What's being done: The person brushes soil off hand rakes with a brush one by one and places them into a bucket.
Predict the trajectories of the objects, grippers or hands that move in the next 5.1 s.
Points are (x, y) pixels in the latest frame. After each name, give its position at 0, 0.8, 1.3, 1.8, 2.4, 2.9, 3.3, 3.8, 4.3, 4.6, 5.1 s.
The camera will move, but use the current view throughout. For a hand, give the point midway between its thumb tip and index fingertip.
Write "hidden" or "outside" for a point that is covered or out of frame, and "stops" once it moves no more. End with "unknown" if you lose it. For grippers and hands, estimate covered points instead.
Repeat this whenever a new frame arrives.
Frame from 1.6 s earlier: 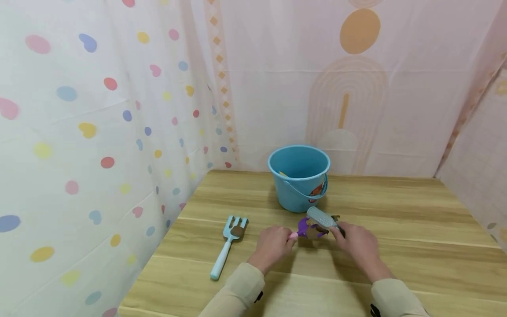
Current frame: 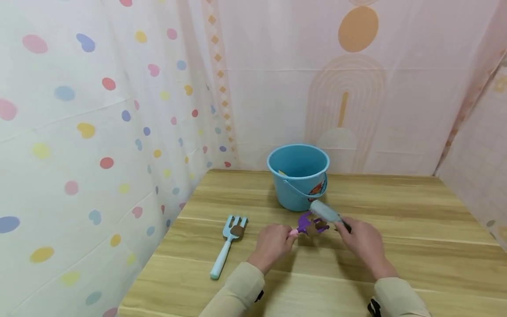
gray-blue scrub brush: (330, 215) (326, 220) (329, 218) (331, 218) (326, 221) (335, 219) (341, 215) (320, 220) (318, 222) (321, 222) (325, 218)
right hand: (323, 222) (322, 224) (323, 226) (325, 226) (321, 226) (328, 228) (333, 226) (315, 224) (313, 227) (317, 226) (318, 226)

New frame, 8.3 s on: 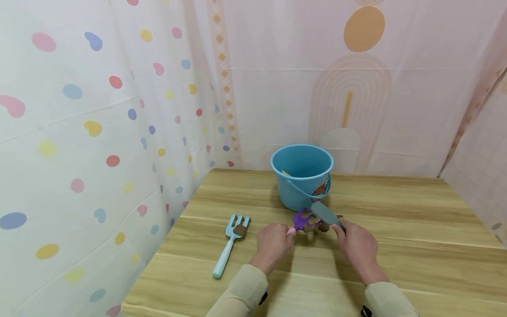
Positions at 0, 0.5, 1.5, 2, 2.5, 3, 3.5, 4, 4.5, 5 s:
gray-blue scrub brush: (328, 216) (324, 222) (338, 217) (325, 218) (322, 221) (330, 218) (320, 222) (326, 222) (326, 214) (318, 224)
right hand: (323, 226) (320, 227) (331, 228) (317, 224) (317, 228) (325, 230) (315, 229) (320, 227) (319, 222) (313, 231)

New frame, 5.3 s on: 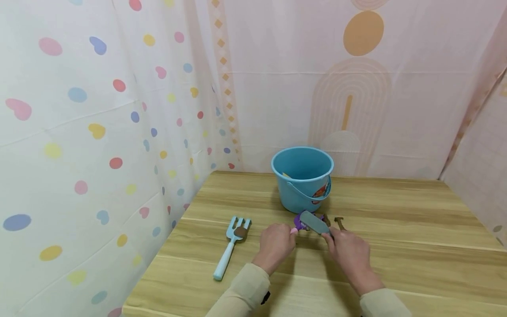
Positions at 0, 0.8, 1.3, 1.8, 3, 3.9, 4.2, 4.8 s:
gray-blue scrub brush: (318, 225) (318, 224) (330, 219) (321, 224) (319, 225) (336, 222) (333, 216) (319, 224)
right hand: (314, 235) (313, 233) (325, 232) (316, 230) (317, 230) (330, 232) (327, 224) (316, 233)

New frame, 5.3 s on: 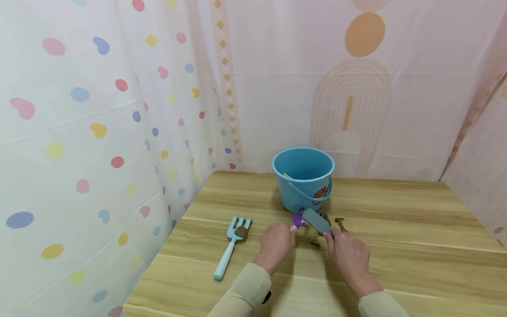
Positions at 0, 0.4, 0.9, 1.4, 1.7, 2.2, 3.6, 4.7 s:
gray-blue scrub brush: (319, 224) (319, 221) (318, 219) (319, 216) (315, 220) (320, 217) (329, 219) (317, 219)

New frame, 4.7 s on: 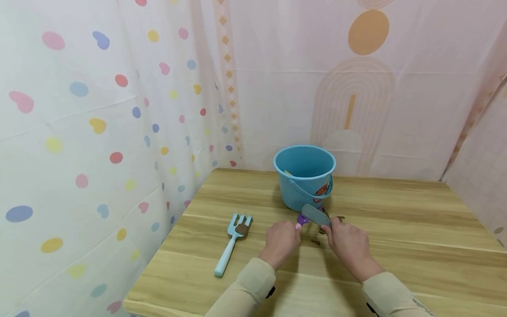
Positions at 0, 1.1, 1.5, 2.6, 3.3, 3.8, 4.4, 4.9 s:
gray-blue scrub brush: (318, 217) (317, 220) (327, 215) (325, 210) (319, 215) (323, 213) (325, 209) (323, 215)

